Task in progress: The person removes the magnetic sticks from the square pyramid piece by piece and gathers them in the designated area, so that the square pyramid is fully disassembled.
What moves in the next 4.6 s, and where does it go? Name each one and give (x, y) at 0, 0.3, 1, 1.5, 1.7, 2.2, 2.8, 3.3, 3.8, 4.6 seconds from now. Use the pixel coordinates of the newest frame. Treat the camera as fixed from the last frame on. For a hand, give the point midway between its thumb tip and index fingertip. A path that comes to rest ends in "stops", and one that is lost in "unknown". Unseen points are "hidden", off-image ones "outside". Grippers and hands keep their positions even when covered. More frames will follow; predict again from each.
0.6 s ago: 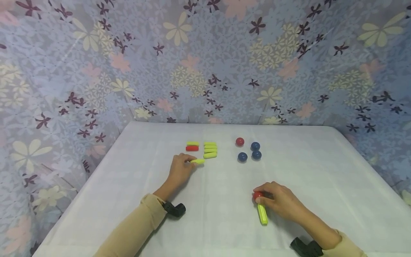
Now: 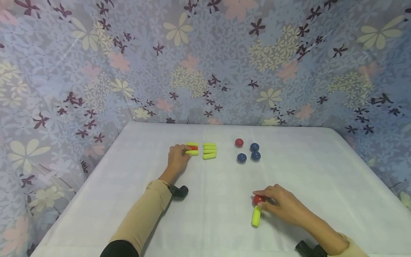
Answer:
yellow-green magnetic stick: (256, 216) (251, 216) (248, 207) (249, 205) (249, 205) (248, 204) (194, 165) (191, 155) stops
left hand: (196, 152) (196, 151) (204, 154) (248, 202) (251, 203) (249, 202) (198, 164) (195, 154) (194, 155) (219, 211)
right hand: (259, 198) (263, 204) (264, 205) (264, 205) (265, 206) (265, 206) (265, 205) (265, 205) (265, 205) (263, 202)

